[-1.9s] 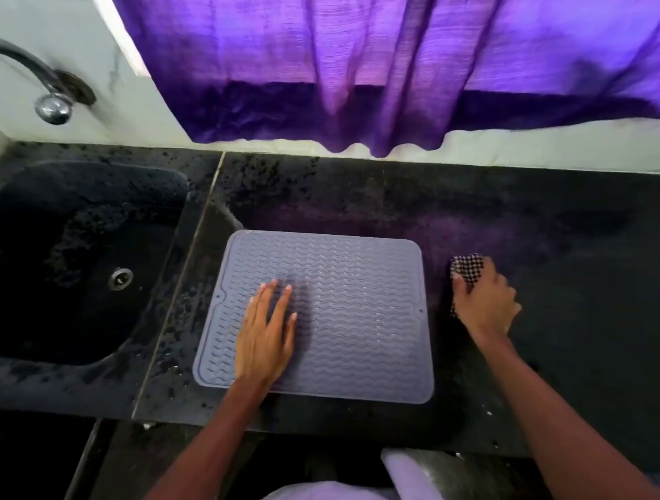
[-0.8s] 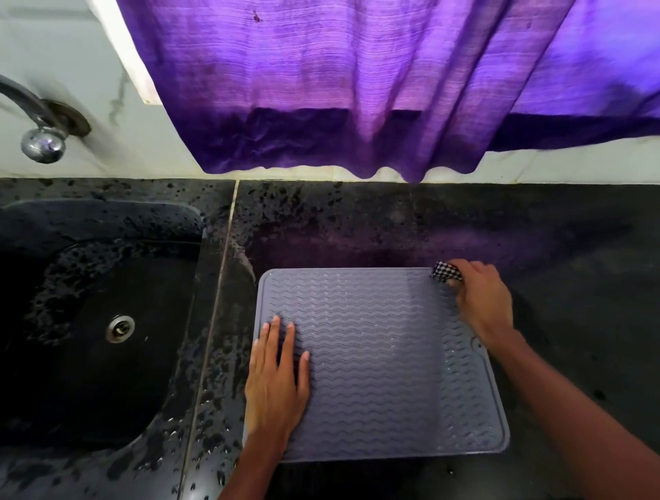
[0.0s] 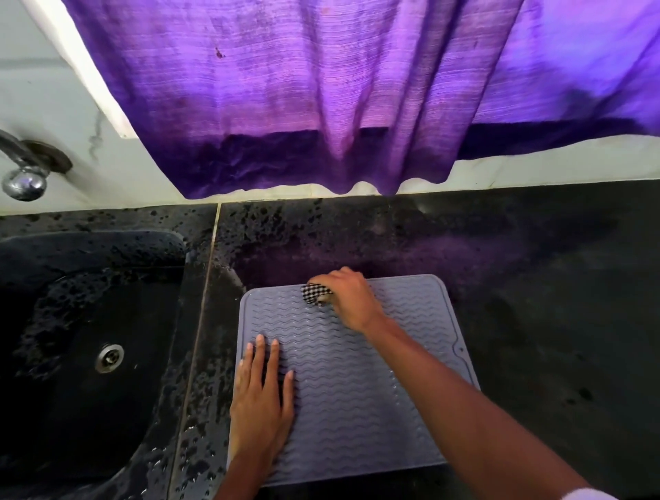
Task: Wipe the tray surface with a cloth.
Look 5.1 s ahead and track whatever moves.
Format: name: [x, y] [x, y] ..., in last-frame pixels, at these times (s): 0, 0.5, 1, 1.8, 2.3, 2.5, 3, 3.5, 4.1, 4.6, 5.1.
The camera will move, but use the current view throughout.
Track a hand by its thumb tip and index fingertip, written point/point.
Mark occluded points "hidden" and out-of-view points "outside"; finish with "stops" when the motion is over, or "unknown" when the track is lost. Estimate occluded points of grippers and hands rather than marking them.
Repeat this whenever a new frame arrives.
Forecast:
black-and-white checkered cloth: [319, 294] [402, 285] [323, 290] [363, 284] [276, 292] [275, 283] [331, 282] [250, 292] [307, 292] [241, 300] [379, 287]
right hand: [328, 301]/[312, 284] [409, 296]/[399, 280] [324, 302]/[320, 288] [366, 291]/[358, 282] [279, 301]/[270, 289] [273, 292]/[270, 278] [328, 290]/[327, 278] [249, 298]/[247, 287] [302, 300]/[303, 286] [240, 309]/[236, 294] [367, 292]/[375, 279]

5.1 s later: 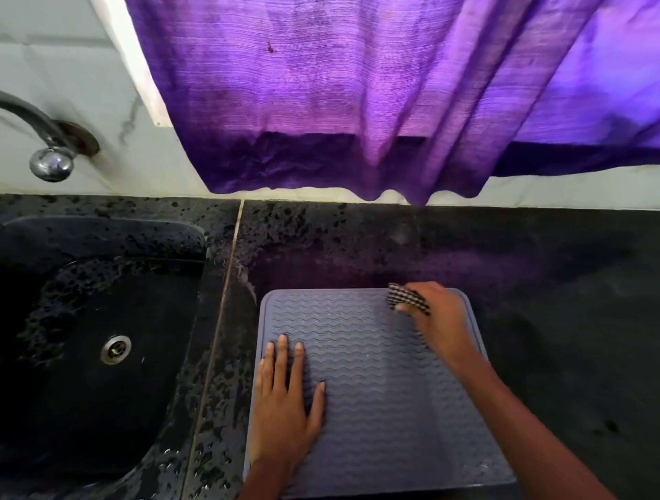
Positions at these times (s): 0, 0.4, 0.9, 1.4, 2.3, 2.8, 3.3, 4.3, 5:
black-and-white checkered cloth: [408, 299] [438, 304] [343, 305] [446, 307] [332, 309] [393, 312] [310, 309] [323, 303] [315, 293]
right hand: [397, 304]/[404, 291] [438, 314]/[436, 297] [347, 319]/[342, 305] [446, 317]/[441, 296] [336, 317]/[329, 305] [394, 325]/[385, 306] [315, 313]/[311, 305] [334, 310]/[329, 302] [320, 297]/[318, 290]

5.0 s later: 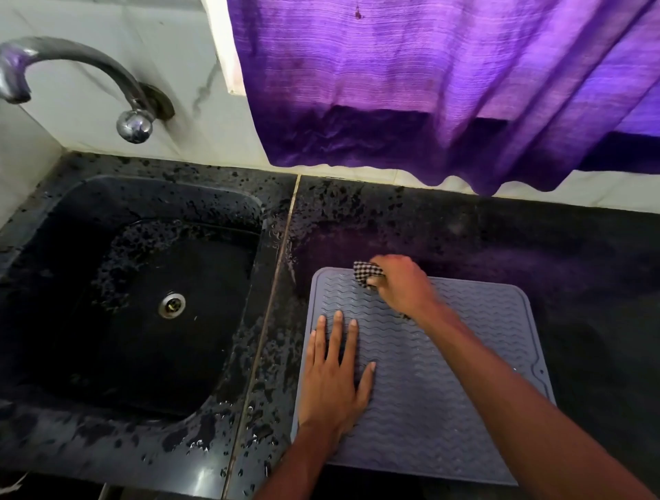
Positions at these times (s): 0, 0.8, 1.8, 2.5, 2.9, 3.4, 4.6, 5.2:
black-and-white checkered cloth: [369, 274] [333, 277] [325, 288] [370, 293] [312, 287] [350, 297] [318, 296] [328, 360]
left hand: [371, 361]/[348, 322] [371, 361]/[349, 320] [371, 361]/[349, 328] [370, 360]/[345, 320] [372, 361]/[344, 326] [301, 307]/[299, 279] [286, 269]/[337, 267] [304, 268]/[340, 262]
right hand: [373, 279]/[372, 272] [334, 283]/[331, 271] [330, 298]/[320, 283] [372, 306]/[364, 284] [318, 296]/[307, 281] [340, 294]/[341, 283] [323, 303]/[315, 289] [329, 363]/[320, 357]

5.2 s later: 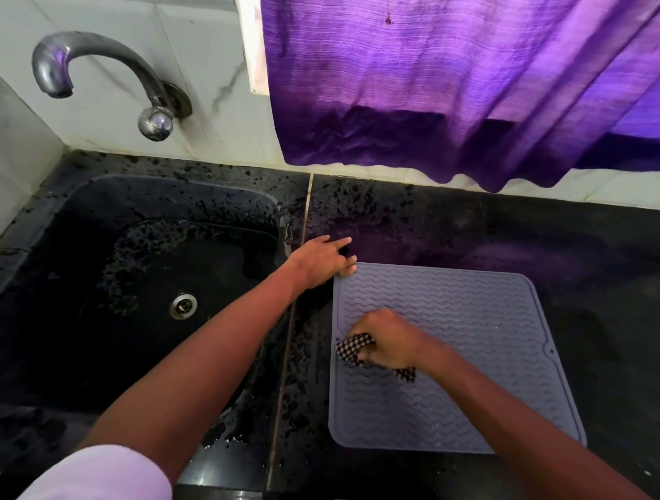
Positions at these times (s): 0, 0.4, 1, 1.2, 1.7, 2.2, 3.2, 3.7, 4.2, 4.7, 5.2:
black-and-white checkered cloth: [359, 349] [342, 338] [383, 305] [396, 308] [490, 311] [414, 304] [533, 308] [461, 295] [541, 299] [444, 285] [531, 291]
left hand: [325, 264]/[359, 257] [336, 276]/[357, 260] [359, 304]/[358, 272] [364, 307]/[354, 278] [368, 302]/[355, 279] [382, 304]/[370, 278] [385, 303]/[371, 274] [387, 307]/[372, 275] stops
right hand: [360, 353]/[350, 348] [352, 351]/[337, 335] [394, 320]/[377, 299] [412, 326]/[391, 300] [509, 326]/[485, 304] [426, 309]/[408, 293] [533, 316]/[533, 304] [464, 302]/[457, 283] [547, 305]/[544, 296] [453, 292]/[447, 271] [541, 299]/[537, 284]

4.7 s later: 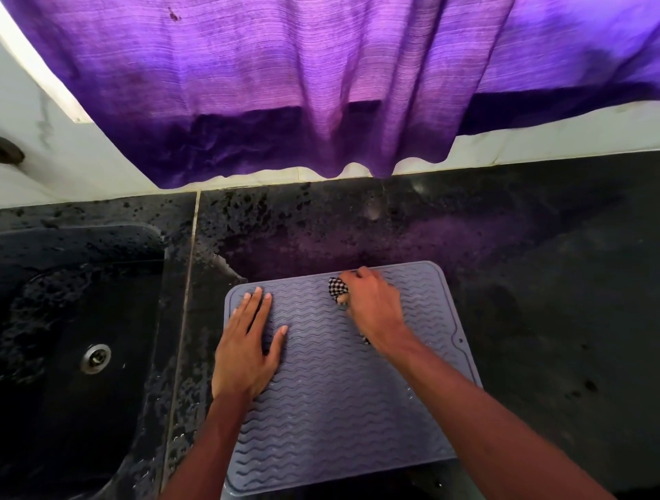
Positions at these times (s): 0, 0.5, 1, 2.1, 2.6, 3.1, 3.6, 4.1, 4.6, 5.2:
black-and-white checkered cloth: [340, 291] [433, 278] [280, 319] [361, 312] [351, 321] [447, 307] [339, 323] [406, 313] [408, 297] [404, 307]
left hand: [281, 326]/[264, 294] [281, 328]/[265, 295] [237, 336]/[252, 302] [268, 327]/[260, 304] [268, 327]/[260, 303] [270, 328]/[261, 303] [271, 327]/[262, 302] [271, 328]/[262, 302] [275, 327]/[262, 302] [276, 328]/[265, 297]
right hand: [350, 297]/[343, 275] [443, 285]/[439, 269] [281, 325]/[272, 309] [365, 325]/[354, 302] [359, 330]/[344, 311] [454, 311]/[443, 298] [346, 333]/[331, 311] [416, 316]/[397, 300] [390, 306]/[395, 284] [411, 313]/[394, 291]

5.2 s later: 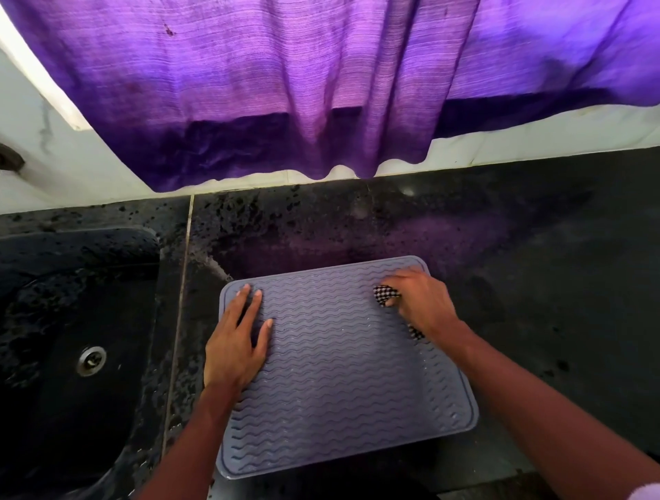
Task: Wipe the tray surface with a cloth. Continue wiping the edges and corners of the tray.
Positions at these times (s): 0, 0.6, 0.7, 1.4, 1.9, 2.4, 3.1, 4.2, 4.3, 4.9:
black-and-white checkered cloth: [389, 298] [383, 278] [365, 292] [420, 265] [437, 302] [400, 334] [245, 329] [243, 324] [251, 323] [353, 306]
left hand: [268, 320]/[257, 291] [272, 319]/[261, 290] [268, 320]/[258, 293] [270, 320]/[259, 292] [271, 318]/[259, 292] [259, 327]/[250, 305] [261, 365]/[221, 308] [259, 360]/[222, 285] stops
right hand: [396, 303]/[379, 283] [384, 283]/[376, 272] [371, 299]/[360, 286] [429, 266]/[418, 257] [439, 304]/[434, 295] [384, 328]/[383, 312] [251, 335]/[238, 320] [251, 329]/[236, 315] [257, 327]/[242, 311] [358, 313]/[348, 298]

